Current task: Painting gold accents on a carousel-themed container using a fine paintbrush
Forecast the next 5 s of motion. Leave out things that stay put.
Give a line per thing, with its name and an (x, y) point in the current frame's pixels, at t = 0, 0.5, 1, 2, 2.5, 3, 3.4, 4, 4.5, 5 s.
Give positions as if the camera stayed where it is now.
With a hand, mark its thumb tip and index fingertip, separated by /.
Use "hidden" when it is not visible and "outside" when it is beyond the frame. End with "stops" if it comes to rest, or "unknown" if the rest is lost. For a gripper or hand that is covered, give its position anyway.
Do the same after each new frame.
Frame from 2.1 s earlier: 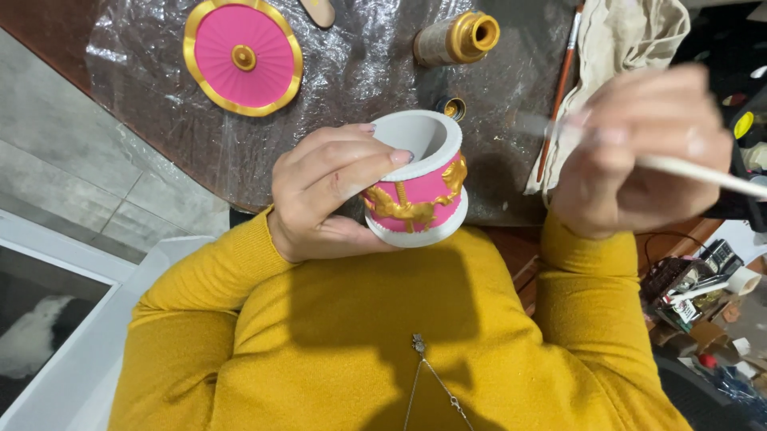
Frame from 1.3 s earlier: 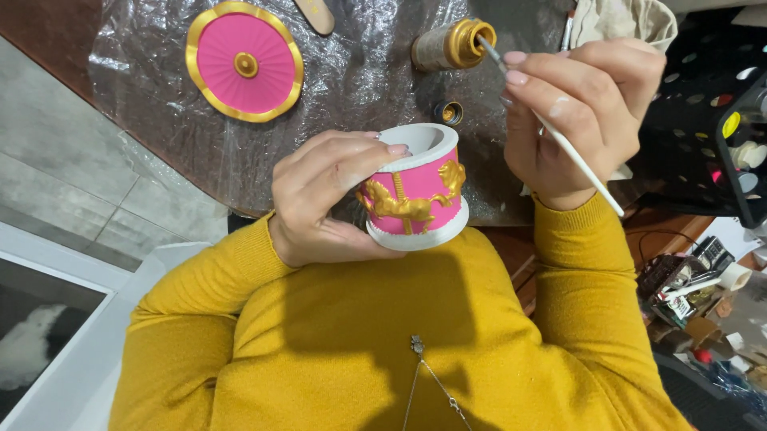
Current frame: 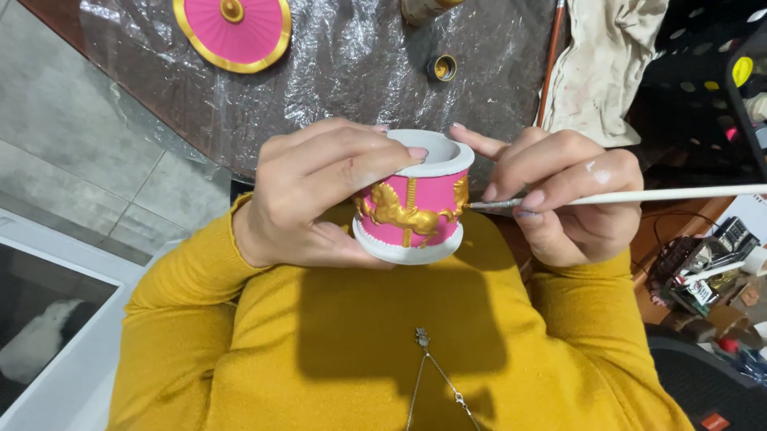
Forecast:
white-handled fine paintbrush: (623, 196) (609, 202) (610, 206) (613, 199) (615, 202) (626, 205) (628, 210) (627, 224) (623, 230) (617, 233)
left hand: (422, 253)/(410, 159) (416, 248)/(410, 155) (422, 246)/(409, 156) (420, 244)/(409, 154) (419, 245)/(412, 156) (421, 241)/(405, 148) stops
right hand: (532, 212)/(530, 213) (517, 210)/(515, 213) (517, 212)/(514, 219) (521, 209)/(521, 209) (524, 215)/(522, 214) (539, 218)/(538, 214) (525, 210)/(523, 212) (527, 228)/(520, 223) (528, 230)/(521, 225) (520, 227)/(515, 228)

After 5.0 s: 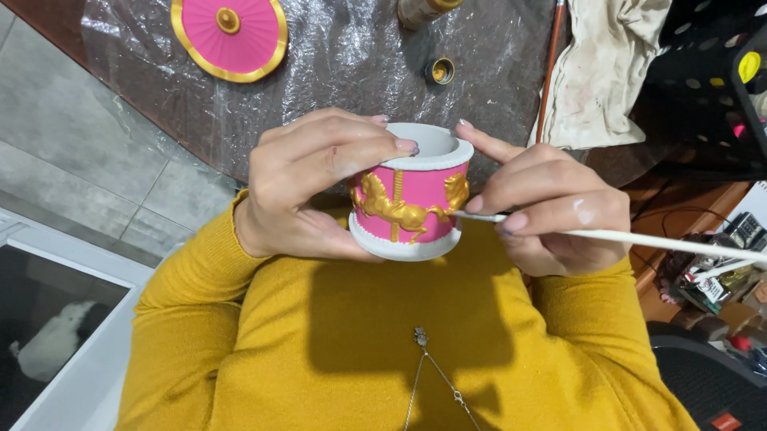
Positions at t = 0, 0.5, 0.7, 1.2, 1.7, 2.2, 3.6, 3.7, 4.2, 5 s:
pink and gold carousel container: (409, 194) (404, 183) (388, 164) (378, 161) (377, 161) (378, 173) (380, 180) (378, 179) (381, 178) (362, 164)
white-handled fine paintbrush: (611, 236) (650, 201) (673, 73) (526, 85) (555, 91) (592, 143) (558, 258) (561, 260) (564, 260) (554, 62)
left hand: (411, 244)/(397, 149) (404, 247)/(384, 134) (412, 210)/(367, 104) (403, 211)/(355, 106) (403, 210)/(355, 102) (410, 223)/(366, 115) (405, 215)/(370, 122) (409, 222)/(369, 123) (416, 227)/(376, 121) (400, 197)/(355, 120)
right hand: (515, 230)/(510, 231) (574, 182)/(586, 191) (583, 23)/(584, 30) (488, 22)/(477, 44) (510, 31)/(508, 42) (510, 179)/(508, 178) (468, 239)/(469, 226) (472, 243)/(469, 228) (472, 231)/(475, 224) (483, 14)/(486, 25)

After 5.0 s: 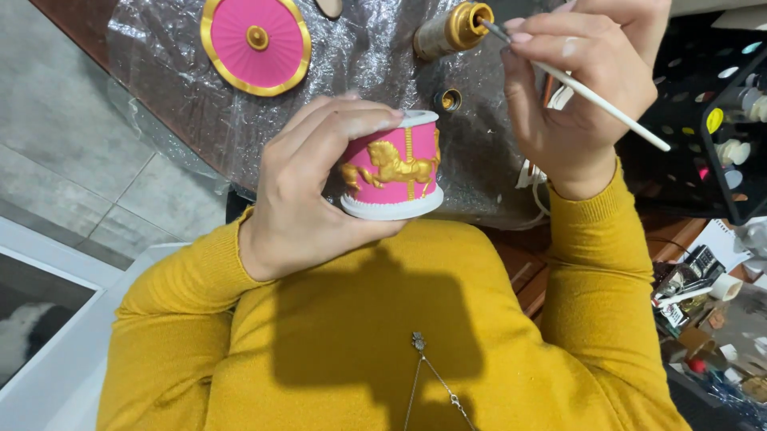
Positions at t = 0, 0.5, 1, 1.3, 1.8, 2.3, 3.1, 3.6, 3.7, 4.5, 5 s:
pink and gold carousel container: (392, 165) (391, 155) (390, 166) (390, 166) (389, 167) (391, 167) (393, 168) (394, 169) (395, 169) (410, 177) (428, 206)
white-handled fine paintbrush: (575, 85) (609, 59) (581, 242) (561, 239) (562, 237) (556, 244) (548, 253) (538, 257) (546, 254) (620, 207) (523, 191)
left hand: (423, 199)/(392, 123) (419, 182)/(391, 106) (437, 205)/(380, 94) (436, 213)/(379, 92) (436, 215)/(382, 96) (438, 211)/(385, 95) (440, 214)/(389, 101) (440, 207)/(391, 107) (439, 209)/(395, 104) (437, 223)/(393, 154) (430, 257)/(423, 152)
right hand: (514, 37)/(516, 48) (530, 26)/(539, 35) (488, 200)/(488, 210) (473, 205)/(473, 205) (477, 199)/(475, 201) (475, 214)/(471, 203) (468, 232)/(469, 210) (465, 225)/(465, 214) (474, 223)/(473, 211) (584, 188)/(585, 183) (454, 256)/(501, 177)

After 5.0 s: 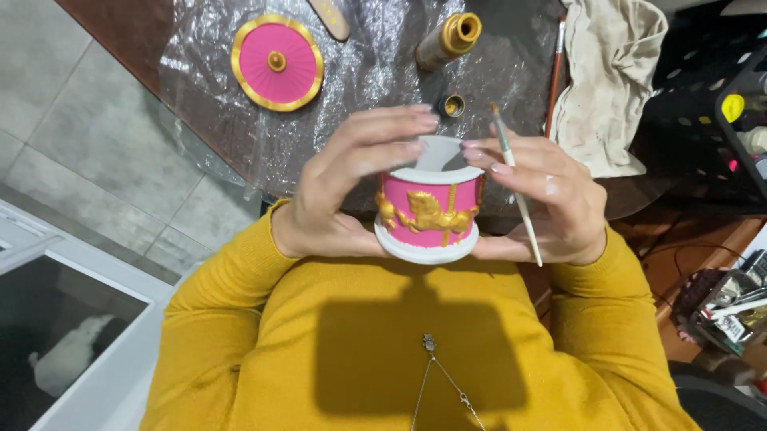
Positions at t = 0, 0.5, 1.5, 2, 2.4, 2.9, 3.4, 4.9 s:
pink and gold carousel container: (430, 201) (424, 167) (427, 165) (426, 167) (423, 164) stops
white-handled fine paintbrush: (518, 187) (604, 120) (579, 125) (566, 235) (536, 228) (519, 221) (515, 216) (519, 222)
left hand: (432, 247)/(421, 151) (432, 213)/(390, 139) (434, 217)/(399, 142) (422, 214)/(401, 158) (420, 215)/(392, 149) (417, 205)/(392, 147) (406, 209)/(392, 148) (414, 213)/(393, 151)
right hand: (458, 251)/(495, 173) (576, 80)/(555, 73) (549, 101)/(537, 86) (537, 219)/(538, 224) (506, 201)/(507, 206) (481, 197)/(481, 200) stops

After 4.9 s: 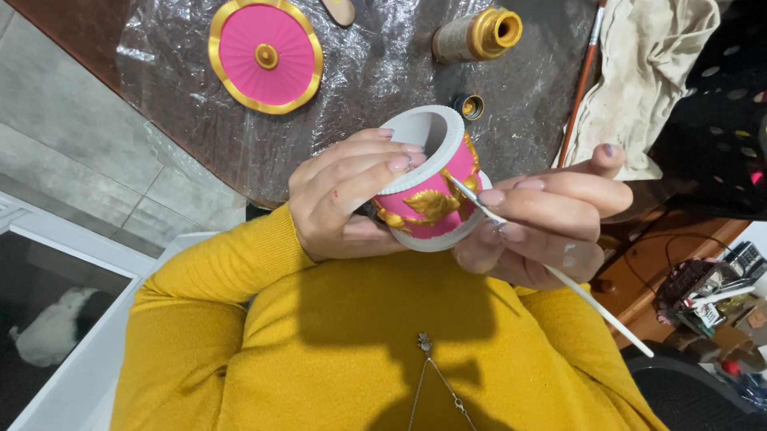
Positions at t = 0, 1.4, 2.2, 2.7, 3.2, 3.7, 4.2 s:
pink and gold carousel container: (430, 180) (434, 182) (437, 182) (437, 183) (440, 182) (437, 189) (438, 216)
white-handled fine paintbrush: (546, 265) (549, 287) (559, 293) (564, 297) (563, 295) (638, 240) (595, 122)
left hand: (423, 236)/(401, 167) (427, 231)/(400, 176) (427, 229)/(404, 179) (427, 232)/(406, 180) (424, 236)/(408, 180) (422, 245)/(411, 179) (438, 252)/(426, 171)
right hand: (504, 228)/(502, 226) (507, 247)/(499, 249) (516, 251)/(502, 251) (527, 259)/(519, 261) (522, 253)/(507, 253) (606, 255)/(581, 233) (557, 171)/(519, 182)

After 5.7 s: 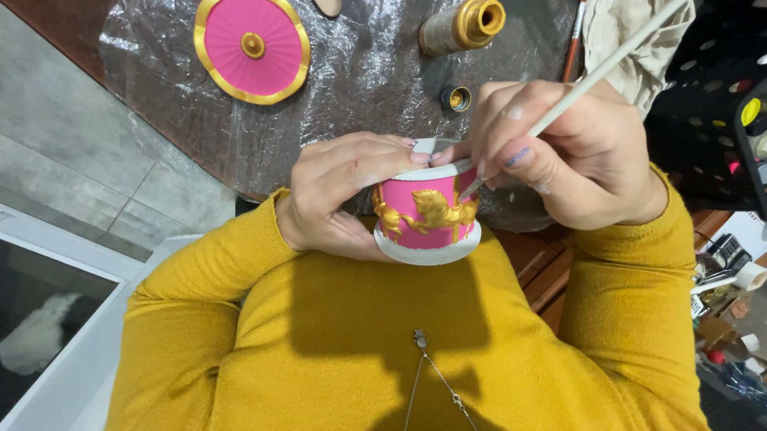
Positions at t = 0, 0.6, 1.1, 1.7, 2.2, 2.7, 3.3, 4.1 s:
white-handled fine paintbrush: (573, 96) (590, 96) (593, 94) (595, 91) (630, 148) (609, 207) (608, 210) (610, 205)
right hand: (510, 146)/(492, 164) (522, 145)/(496, 167) (523, 142)/(497, 164) (540, 127)/(505, 152) (637, 163)/(598, 150) (567, 210)/(521, 192) (562, 215)/(517, 193) (568, 211)/(521, 196)

